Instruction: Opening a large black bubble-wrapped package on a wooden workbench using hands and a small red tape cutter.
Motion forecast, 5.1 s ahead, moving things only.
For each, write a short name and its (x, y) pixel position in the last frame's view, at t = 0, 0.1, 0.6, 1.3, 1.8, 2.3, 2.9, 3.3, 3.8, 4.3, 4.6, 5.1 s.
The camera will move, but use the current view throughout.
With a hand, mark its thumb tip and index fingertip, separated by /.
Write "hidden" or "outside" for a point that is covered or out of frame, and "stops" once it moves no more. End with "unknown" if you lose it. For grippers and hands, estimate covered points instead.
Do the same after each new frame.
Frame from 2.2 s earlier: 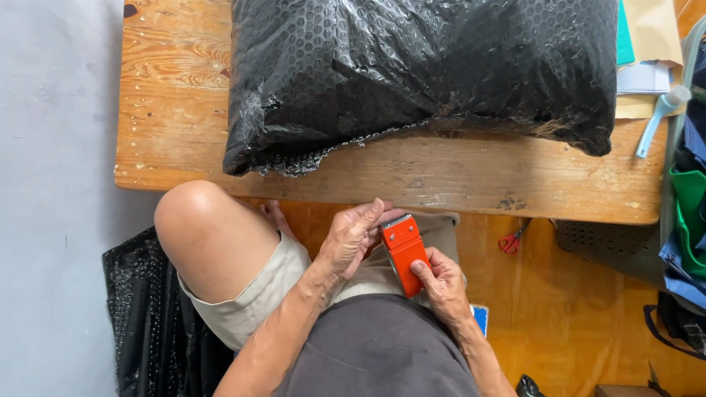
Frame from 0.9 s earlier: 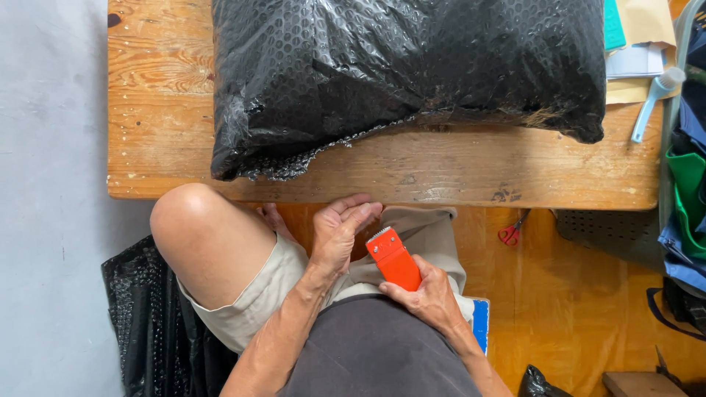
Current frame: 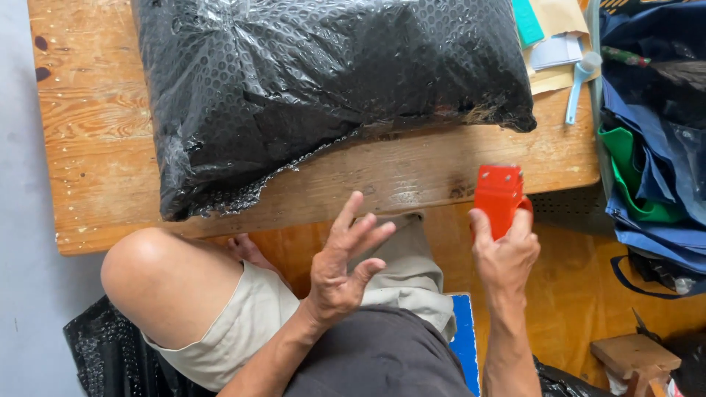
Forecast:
red tape dispenser: (500, 200) (526, 177) (539, 174) stops
black bubble-wrapped package: (331, 68) (331, 68) (331, 68) (331, 68) (331, 68) (313, 55) (305, 73) (299, 73) (292, 74) (287, 80) stops
piece of clear tape: (344, 230) (346, 229) (357, 224) (320, 251) (313, 251) hidden hidden hidden (164, 205) (161, 206) hidden hidden
left hand: (384, 262)/(377, 217) (352, 268)/(352, 199) (272, 258)/(327, 192) (318, 276)/(243, 245) (168, 214)/(176, 226) (168, 210)/(162, 210) (166, 202)/(138, 207) (158, 207)/(136, 201) (173, 206)/(143, 201) (167, 203)/(146, 205) (154, 202)/(153, 206) (176, 209)/(166, 199)
right hand: (472, 209)/(500, 217) (495, 189)/(528, 193) (385, 227)/(377, 208) (332, 255)/(333, 254) (320, 253)/(322, 249) (213, 245)/(217, 237) (174, 245)/(190, 240) (141, 213)/(154, 211) (175, 210)/(120, 189) (168, 223)/(173, 226) (165, 210)/(153, 210) (170, 203)/(159, 195)

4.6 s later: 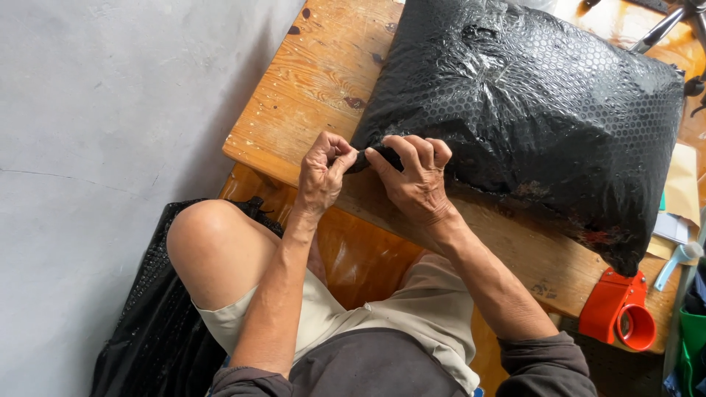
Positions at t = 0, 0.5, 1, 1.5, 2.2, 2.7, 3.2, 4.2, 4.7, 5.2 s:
red tape dispenser: (617, 310) (617, 310) (617, 310) (617, 310) (617, 310) (617, 297) (562, 312) (424, 303) (423, 302) (418, 294)
black bubble-wrapped package: (526, 121) (528, 123) (531, 118) (544, 127) stops
left hand: (354, 150)/(350, 152) (362, 163)/(365, 152) (357, 161)/(362, 156) (369, 173)/(357, 137) (358, 178)/(354, 137) (337, 171)/(342, 154) (409, 223)/(393, 208) (428, 254)/(421, 236) (421, 243)/(408, 232) (418, 252)/(411, 231)
right hand: (374, 157)/(368, 152) (374, 155)/(371, 146) (370, 150)/(369, 148) (418, 188)/(428, 167) (608, 300)/(652, 314) (585, 292)/(619, 309) (556, 320)/(567, 314) (427, 317)/(425, 303) (425, 318)/(424, 302) (408, 315)/(421, 307)

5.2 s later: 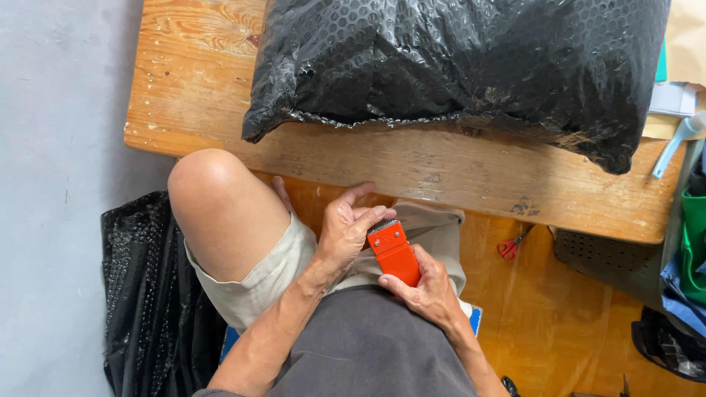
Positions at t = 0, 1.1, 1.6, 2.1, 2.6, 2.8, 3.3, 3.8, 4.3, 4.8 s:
red tape dispenser: (394, 254) (398, 257) (396, 258) (399, 258) (399, 256) (401, 252) (448, 242) (652, 213) (636, 231) (636, 231)
piece of clear tape: hidden (383, 219) (380, 218) (382, 218) (384, 217) (391, 215) (415, 210) (450, 204) (451, 239) (491, 213)
left hand: (381, 213)/(373, 186) (379, 207)/(372, 183) (375, 202)/(368, 181) (375, 205)/(366, 181) (377, 203)/(368, 178) (390, 209)/(380, 180) (484, 337)/(507, 332) (391, 219)/(432, 174) (428, 320)/(466, 239) (313, 169)/(266, 136)
right hand: (383, 281)/(398, 268) (388, 284)/(398, 272) (388, 287)/(399, 259) (391, 287)/(397, 273) (391, 284)/(397, 265) (392, 279)/(400, 268) (437, 259)/(441, 260) (614, 214)/(648, 235) (453, 250)/(456, 224) (499, 220)/(515, 211)

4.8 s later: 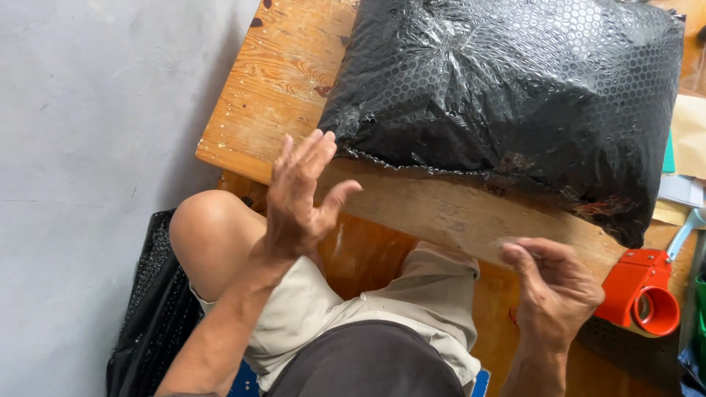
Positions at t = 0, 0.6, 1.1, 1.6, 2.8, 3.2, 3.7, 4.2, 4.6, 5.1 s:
black bubble-wrapped package: (510, 97) (502, 88) (479, 88) (487, 90) (486, 91) (491, 92) (489, 93) (493, 94) (503, 92) (502, 90)
piece of clear tape: (504, 244) (378, 181) (372, 156) (369, 157) (384, 160) (386, 157) (383, 151) (386, 135) hidden hidden
left hand: (358, 184)/(331, 148) (381, 149)/(376, 142) (380, 145)/(373, 143) (373, 156)/(378, 140) (379, 156)/(376, 145) (379, 155)/(377, 146) (379, 149)/(370, 141) (385, 132)/(376, 127) (389, 125)/(352, 96) (367, 117)/(349, 94)
right hand: (511, 250)/(526, 243) (389, 184)/(412, 164) (372, 160)/(392, 152) (377, 155)/(388, 152) (375, 162)/(396, 156) (372, 156)/(394, 141) (381, 146)/(402, 154) (373, 138)/(408, 143) (391, 121)/(428, 103) (388, 120)/(426, 103)

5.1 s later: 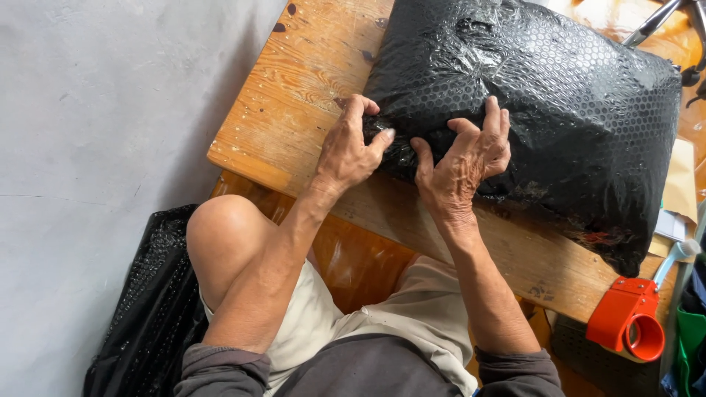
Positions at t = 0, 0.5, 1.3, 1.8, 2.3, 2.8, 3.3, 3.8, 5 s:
red tape dispenser: (625, 318) (625, 318) (625, 318) (625, 318) (629, 305) (561, 319) (446, 305) (440, 303) (442, 313)
black bubble-wrapped package: (523, 117) (525, 111) (518, 116) (517, 118) (516, 120) (513, 137) stops
left hand: (391, 133)/(375, 111) (380, 148)/(368, 113) (441, 172)/(434, 175) (441, 164)/(443, 164) (436, 165)/(442, 157) (462, 213)/(459, 209) (437, 241)/(442, 247) (444, 273)/(434, 251) (456, 290)/(468, 271)
right hand: (408, 137)/(448, 123) (421, 147)/(447, 124) (465, 178)/(464, 179) (482, 190)/(497, 192) (587, 303)/(633, 318) (551, 333)/(558, 326) (443, 328)/(444, 314) (418, 326)/(430, 303) (417, 325)/(425, 320)

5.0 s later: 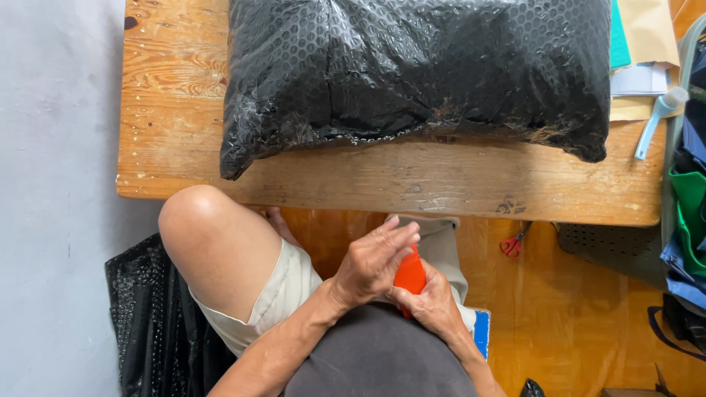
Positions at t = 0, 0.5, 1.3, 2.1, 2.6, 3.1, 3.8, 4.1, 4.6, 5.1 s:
red tape dispenser: (409, 273) (405, 274) (403, 267) (561, 240) (610, 194) stops
black bubble-wrapped package: (417, 64) (417, 64) (417, 64) (417, 64) (417, 64) (417, 64) (401, 35) (392, 34) (390, 39) (389, 31)
piece of clear tape: hidden (392, 231) (392, 230) (465, 229) (433, 203) (418, 227) (367, 187) (343, 155) (345, 134) (353, 133)
left hand: (411, 251)/(416, 230) (382, 216)/(375, 189) (388, 222)/(393, 208) (455, 292)/(442, 206) (359, 233)/(414, 172) (423, 288)/(407, 188) (337, 134)/(339, 105) (342, 132)/(337, 100) (342, 140)/(342, 106) (342, 135)/(338, 128)
right hand: (389, 291)/(397, 283) (394, 303)/(401, 283) (391, 297)/(396, 280) (536, 246)/(556, 257) (574, 192)/(593, 189) (431, 233)/(432, 232) (377, 166)/(381, 180) (349, 142)/(364, 153) (351, 128)/(355, 127) (349, 138)/(370, 115)

